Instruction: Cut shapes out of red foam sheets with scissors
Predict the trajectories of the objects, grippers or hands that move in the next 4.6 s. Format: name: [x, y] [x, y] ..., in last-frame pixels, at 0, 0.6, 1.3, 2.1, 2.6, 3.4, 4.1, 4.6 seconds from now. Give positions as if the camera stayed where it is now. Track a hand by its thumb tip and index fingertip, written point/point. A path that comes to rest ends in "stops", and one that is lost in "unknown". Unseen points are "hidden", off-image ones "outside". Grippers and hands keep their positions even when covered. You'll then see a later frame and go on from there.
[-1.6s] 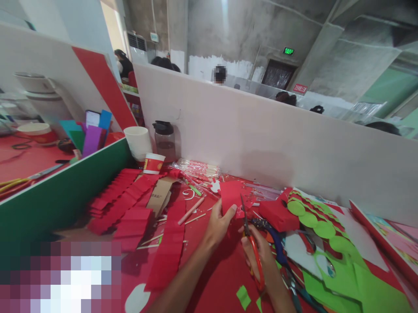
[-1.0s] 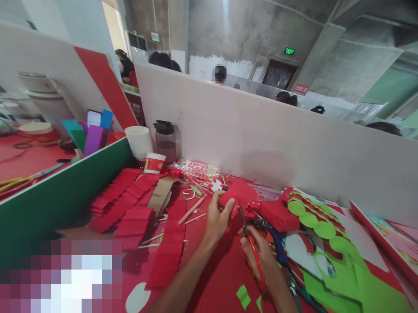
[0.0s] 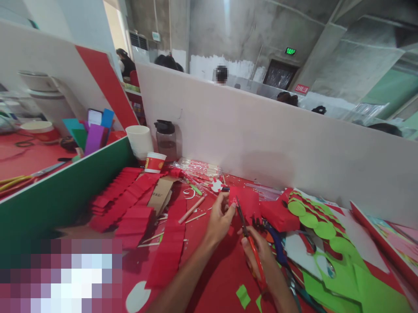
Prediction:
right hand: [239, 238]/[236, 235] [244, 244]/[235, 235] [240, 240]/[235, 237] [238, 242]/[236, 239] [239, 246]/[249, 236] [242, 245]/[247, 237] [245, 244]/[247, 237] [242, 242]/[246, 239]

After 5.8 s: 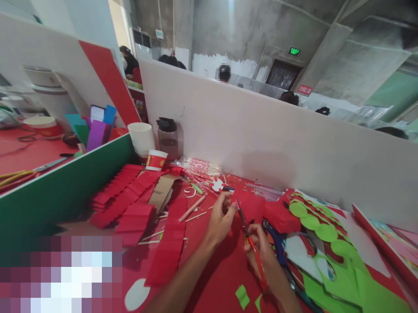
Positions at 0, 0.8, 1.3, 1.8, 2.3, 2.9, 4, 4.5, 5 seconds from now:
small red foam sheet: [249, 208] [249, 207] [248, 207] [249, 208] [248, 206] [239, 204] [239, 204] [239, 206] [241, 202]
left hand: [238, 204]/[237, 200] [238, 203]/[236, 198] [238, 203]/[236, 198] [239, 204]/[237, 198] [239, 203]/[237, 197] [243, 205]/[238, 199] [242, 204]/[241, 209] stops

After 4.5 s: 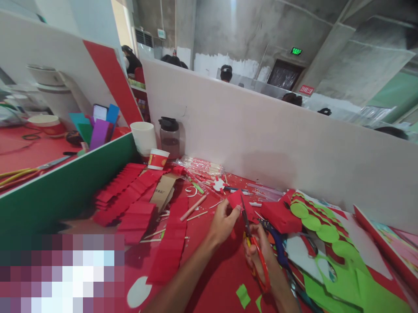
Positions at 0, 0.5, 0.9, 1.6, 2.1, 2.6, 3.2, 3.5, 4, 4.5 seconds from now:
right hand: [251, 244]/[246, 234] [247, 242]/[244, 233] [248, 242]/[246, 235] [243, 240]/[246, 237] [242, 241]/[246, 237] [246, 244]/[246, 237] [240, 241]/[247, 236] [240, 241]/[246, 238] [241, 239]/[246, 236] [243, 239]/[246, 237]

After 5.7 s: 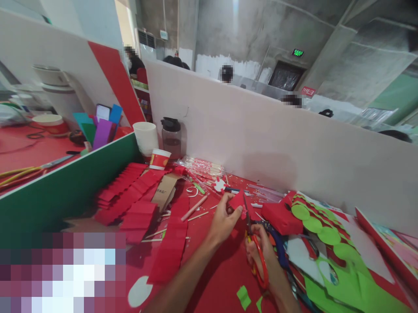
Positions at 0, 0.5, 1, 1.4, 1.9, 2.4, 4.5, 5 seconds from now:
left hand: [246, 206]/[238, 202] [246, 206]/[238, 201] [239, 203]/[233, 198] [234, 198]/[227, 199] [236, 204]/[235, 196] [235, 202]/[235, 191] [238, 209]/[233, 199] [238, 210]/[233, 200]

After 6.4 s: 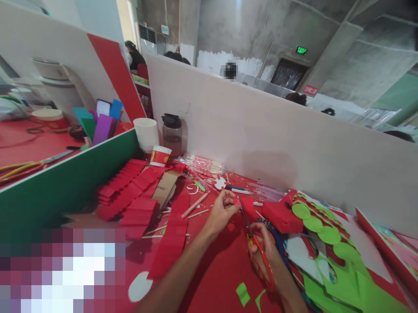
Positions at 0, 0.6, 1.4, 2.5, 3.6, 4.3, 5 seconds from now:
left hand: [241, 208]/[234, 199] [241, 209]/[234, 199] [242, 208]/[235, 200] [242, 210]/[235, 200] [244, 203]/[238, 208] [243, 209]/[238, 212] [244, 210]/[238, 213]
right hand: [245, 242]/[248, 233] [245, 239]/[249, 233] [248, 247]/[247, 232] [244, 243]/[251, 232] [251, 243]/[249, 232] [256, 247]/[250, 230] [262, 247]/[248, 232]

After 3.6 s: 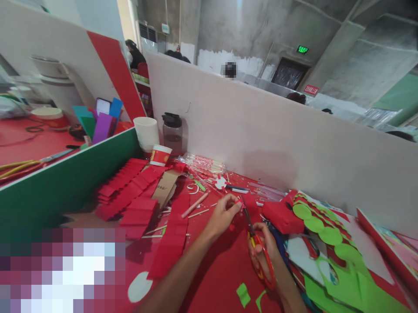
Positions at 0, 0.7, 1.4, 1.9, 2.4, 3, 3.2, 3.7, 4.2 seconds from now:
left hand: [244, 203]/[238, 208] [244, 209]/[238, 212] [245, 211]/[238, 213] [246, 211]/[238, 215] [247, 211]/[238, 215] [246, 211]/[238, 214] [245, 212]/[238, 214] [245, 209]/[240, 214] [244, 205]/[239, 211]
right hand: [252, 244]/[250, 232] [256, 247]/[250, 230] [263, 248]/[248, 232] [255, 242]/[251, 231] [256, 242]/[249, 232] [256, 244]/[250, 232] [255, 241]/[250, 233] [251, 240]/[251, 235] [249, 241]/[251, 233]

